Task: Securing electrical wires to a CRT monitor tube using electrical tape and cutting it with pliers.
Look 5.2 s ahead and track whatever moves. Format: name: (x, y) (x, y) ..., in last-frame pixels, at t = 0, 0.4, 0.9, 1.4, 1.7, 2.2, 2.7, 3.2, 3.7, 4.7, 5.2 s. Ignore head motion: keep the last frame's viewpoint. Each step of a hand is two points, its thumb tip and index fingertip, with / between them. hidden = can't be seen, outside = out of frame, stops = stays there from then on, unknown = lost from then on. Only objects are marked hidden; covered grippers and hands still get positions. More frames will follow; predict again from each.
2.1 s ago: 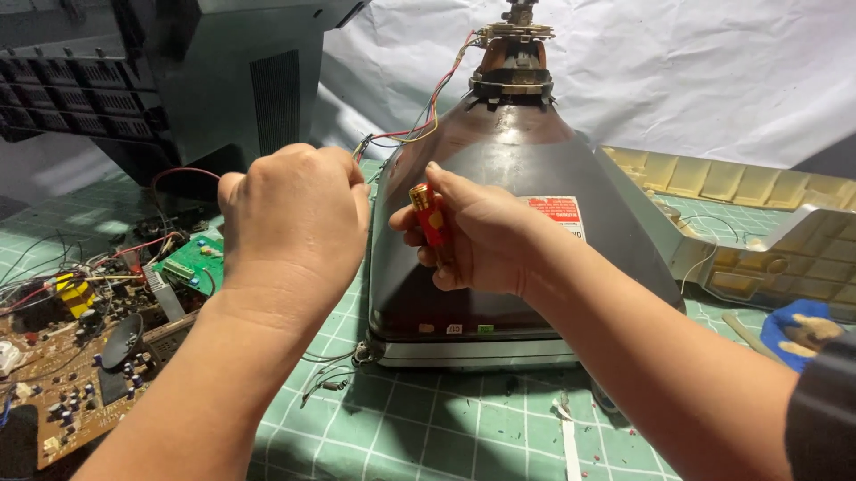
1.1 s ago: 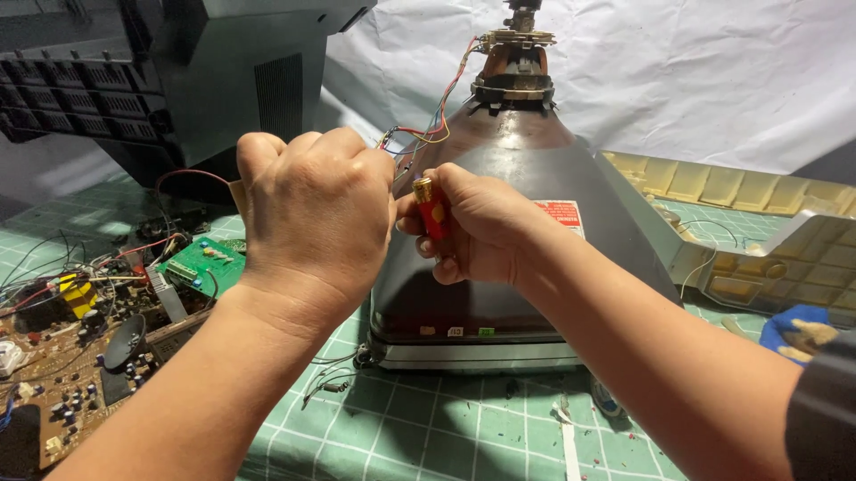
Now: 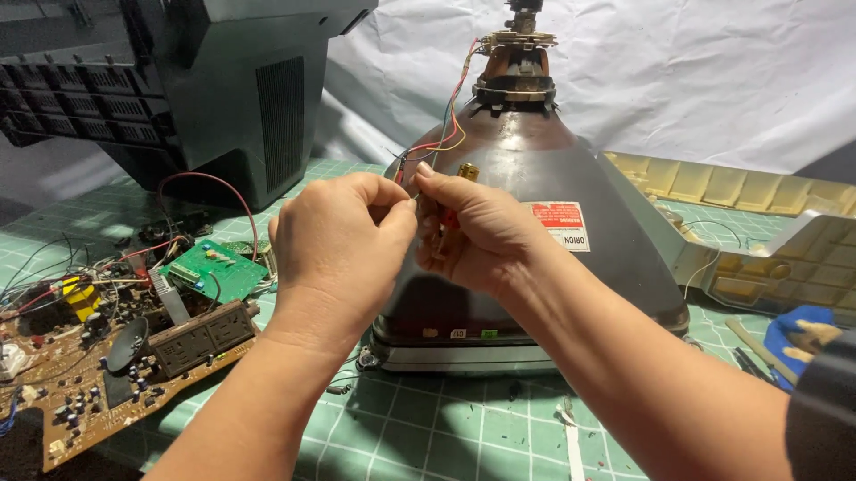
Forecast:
red and gold lighter: (451, 218) (456, 214) (454, 213) (454, 219) (457, 223) (464, 226) (461, 221) (457, 222) (456, 227) (466, 230) (463, 214)
left hand: (405, 205)/(409, 207) (407, 209)/(410, 211) (411, 195)/(417, 210) (412, 199)/(415, 211) (414, 199)/(417, 213) (405, 226)/(411, 218) (405, 226)/(412, 227) (401, 215)/(401, 242) (392, 216)/(401, 247) (411, 223)/(419, 228) (371, 186)/(379, 198)
right hand: (413, 169)/(422, 187) (426, 157)/(433, 187) (427, 159)/(419, 169) (428, 160)/(422, 182) (438, 159)/(414, 180) (441, 160)/(425, 184) (424, 181)/(420, 197) (421, 181)/(425, 196) (417, 182)/(439, 201) (439, 173)/(424, 191) (493, 136)/(435, 203)

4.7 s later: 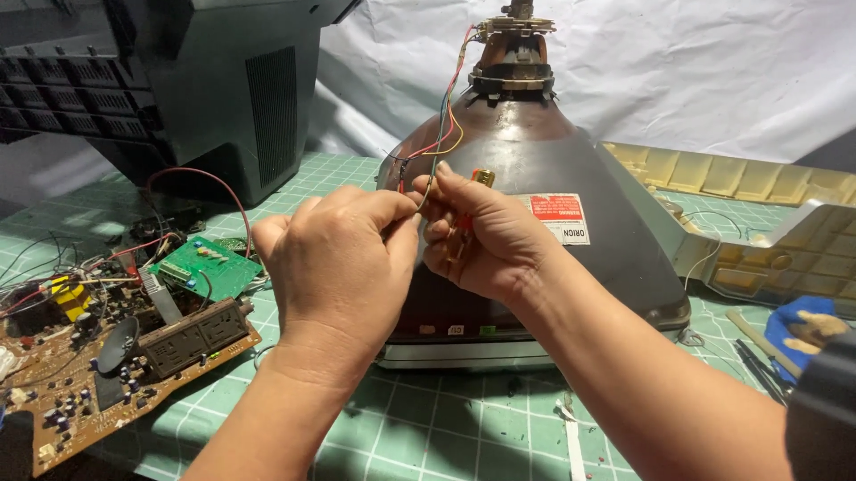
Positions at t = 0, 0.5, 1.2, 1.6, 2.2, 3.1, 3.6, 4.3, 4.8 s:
red and gold lighter: (463, 224) (460, 209) (435, 213) (433, 212) (440, 227) (431, 219) (454, 218) stops
multicolored wire bundle with white connector: (404, 168) (382, 149) (387, 148) (390, 154) (397, 158) (399, 158) (402, 160) (407, 164) (406, 166)
left hand: (406, 218)/(414, 224) (365, 181)/(373, 193) (383, 183)/(384, 197) (390, 194)/(396, 209) (398, 201)/(407, 216) (407, 205)/(409, 220) (404, 207)/(405, 218) (412, 217)/(415, 224) (408, 227)/(416, 234)
right hand: (435, 167)/(420, 185) (490, 127)/(430, 197) (438, 148)/(402, 215) (440, 156)/(406, 215) (436, 195)/(407, 216) (427, 182)/(413, 205) (427, 159)/(414, 180) (423, 161)/(432, 180) (416, 172)/(429, 187)

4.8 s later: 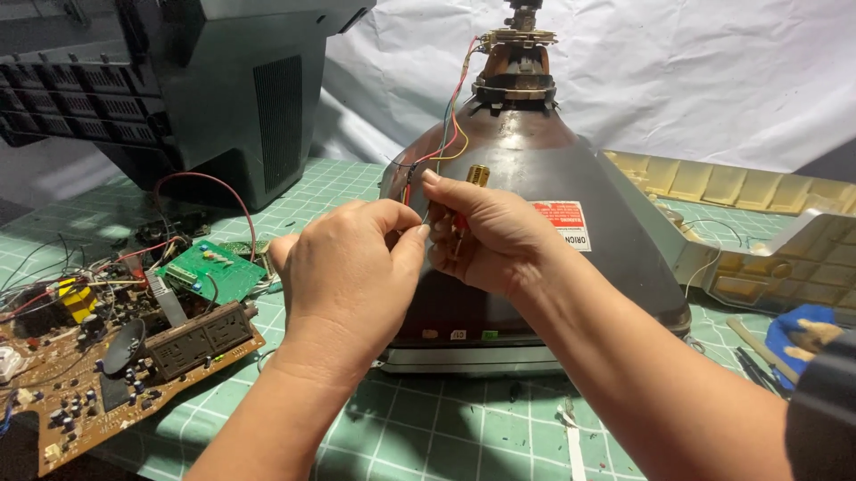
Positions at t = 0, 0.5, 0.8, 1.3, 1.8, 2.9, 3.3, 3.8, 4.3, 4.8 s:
red and gold lighter: (460, 220) (469, 228) (470, 229) (472, 230) (474, 225) (468, 236) (469, 234) (467, 225) (467, 234) (468, 232)
multicolored wire bundle with white connector: (412, 172) (416, 174) (412, 178) (414, 179) (417, 181) stops
left hand: (414, 232)/(421, 239) (412, 242)/(424, 245) (407, 245)/(422, 245) (410, 246)/(427, 248) (414, 247)/(428, 249) (419, 250)/(434, 249) (423, 248)/(435, 251) (426, 252)/(434, 256) stops
right hand: (422, 177)/(434, 192) (435, 181)/(431, 198) (442, 169)/(433, 203) (439, 173)/(436, 201) (442, 173)/(439, 193) (438, 186)/(427, 204) (442, 181)/(428, 199) (439, 175)/(433, 187) (434, 186)/(431, 201) (443, 177)/(429, 194)

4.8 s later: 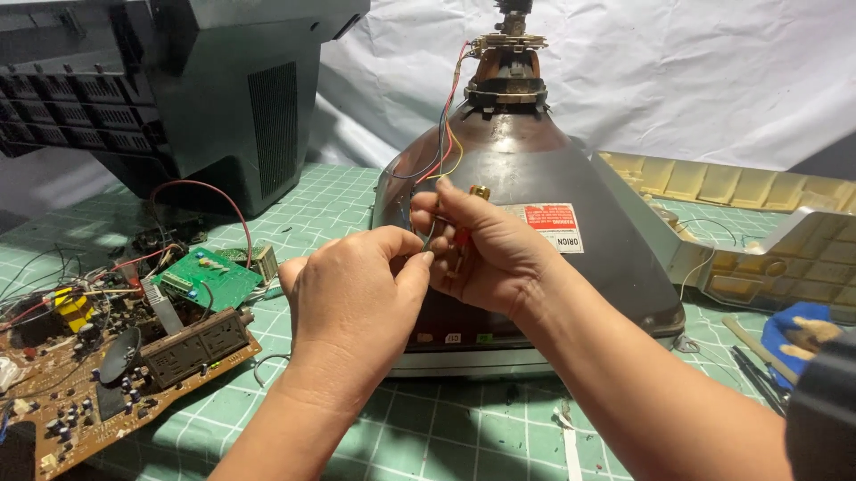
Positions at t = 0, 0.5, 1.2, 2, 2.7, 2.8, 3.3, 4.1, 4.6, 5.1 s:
red and gold lighter: (461, 237) (464, 241) (463, 238) (469, 241) (475, 252) (480, 250) (480, 253) (474, 240) (487, 246) (451, 353)
left hand: (420, 259)/(432, 261) (421, 259)/(434, 261) (420, 262)/(433, 264) (425, 264)/(438, 269) (415, 239)/(420, 256) (395, 241)/(406, 248) (433, 247)/(432, 249) (418, 252)/(412, 251) (411, 244)/(408, 244) (431, 255)/(421, 256)
right hand: (436, 183)/(422, 200) (432, 188)/(422, 205) (433, 188)/(429, 202) (435, 194)/(432, 214) (451, 202)/(433, 215) (457, 199)/(436, 206) (457, 218)/(435, 205) (445, 193)/(435, 201) (445, 221)/(448, 233) (392, 343)/(427, 346)

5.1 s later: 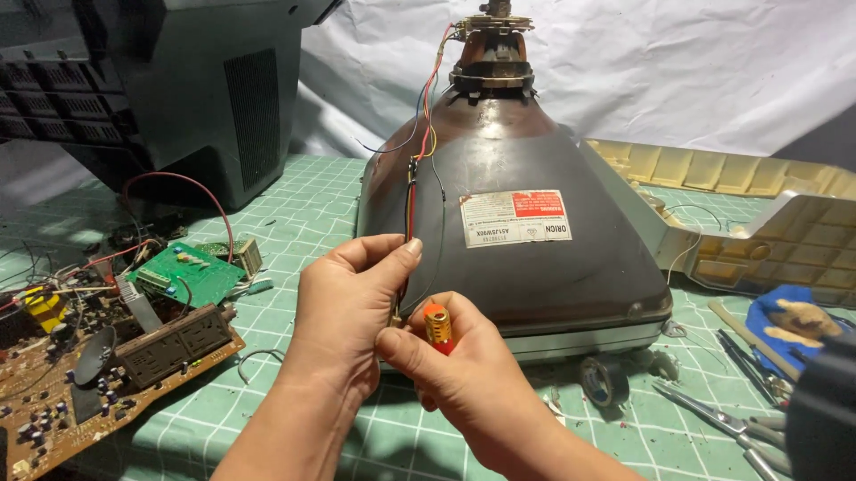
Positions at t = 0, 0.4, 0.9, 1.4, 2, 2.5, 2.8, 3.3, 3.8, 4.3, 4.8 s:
red and gold lighter: (441, 339) (453, 344) (476, 334) (521, 293) (543, 395) (547, 413) stops
multicolored wire bundle with white connector: (413, 171) (425, 179) (439, 191) (416, 183) (413, 194) (403, 191) (400, 186) (408, 194) (398, 152) (391, 156) (399, 146)
left hand: (419, 243)/(410, 244) (421, 247)/(413, 250) (421, 235)/(414, 245) (429, 233)/(428, 241) (418, 229)/(421, 236) (402, 229)/(408, 228) (395, 227)/(407, 229) (425, 232)/(436, 232) (388, 125)/(391, 131) (396, 92)/(392, 99) (394, 114)/(398, 118)
right hand: (381, 332)/(418, 335) (405, 338)/(424, 339) (434, 331)/(430, 329) (472, 289)/(469, 290) (531, 411)/(540, 402) (512, 357)/(514, 338) (408, 156)/(412, 154) (380, 160)/(377, 153) (413, 94)/(415, 92) (419, 83)/(404, 85) (398, 115)/(407, 125)

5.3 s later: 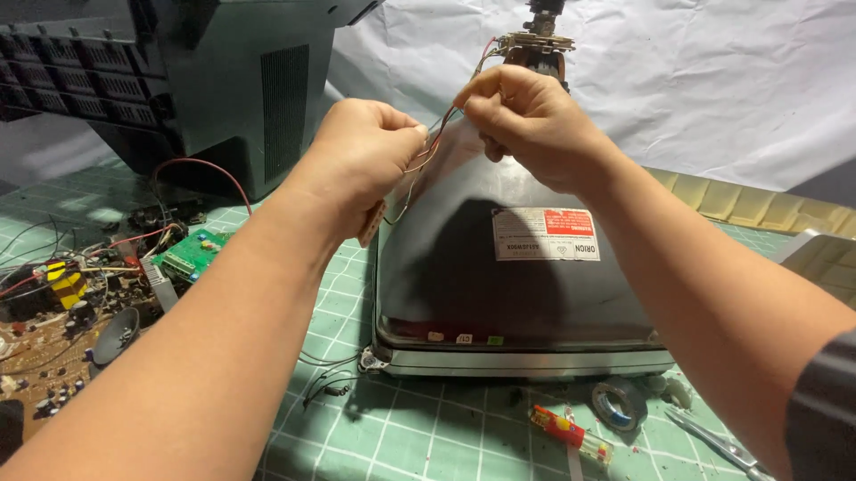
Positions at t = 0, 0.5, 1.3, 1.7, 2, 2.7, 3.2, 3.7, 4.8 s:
multicolored wire bundle with white connector: (420, 159) (437, 155) (417, 159) (431, 152) (428, 155) (417, 169) stops
left hand: (415, 143)/(417, 160) (425, 136)/(428, 143) (430, 105)/(420, 114) (421, 112)/(416, 143) (416, 107)/(414, 151) (403, 128)/(414, 125) (422, 119)/(421, 119) (425, 113)/(429, 119) (421, 129)/(415, 135)
right hand: (466, 103)/(460, 112) (445, 127)/(448, 141) (434, 135)/(433, 133) (440, 126)/(443, 127) (440, 127)/(441, 130) (447, 116)/(446, 124) (444, 122)/(442, 129) (442, 126)/(438, 133) (440, 125)/(453, 127)

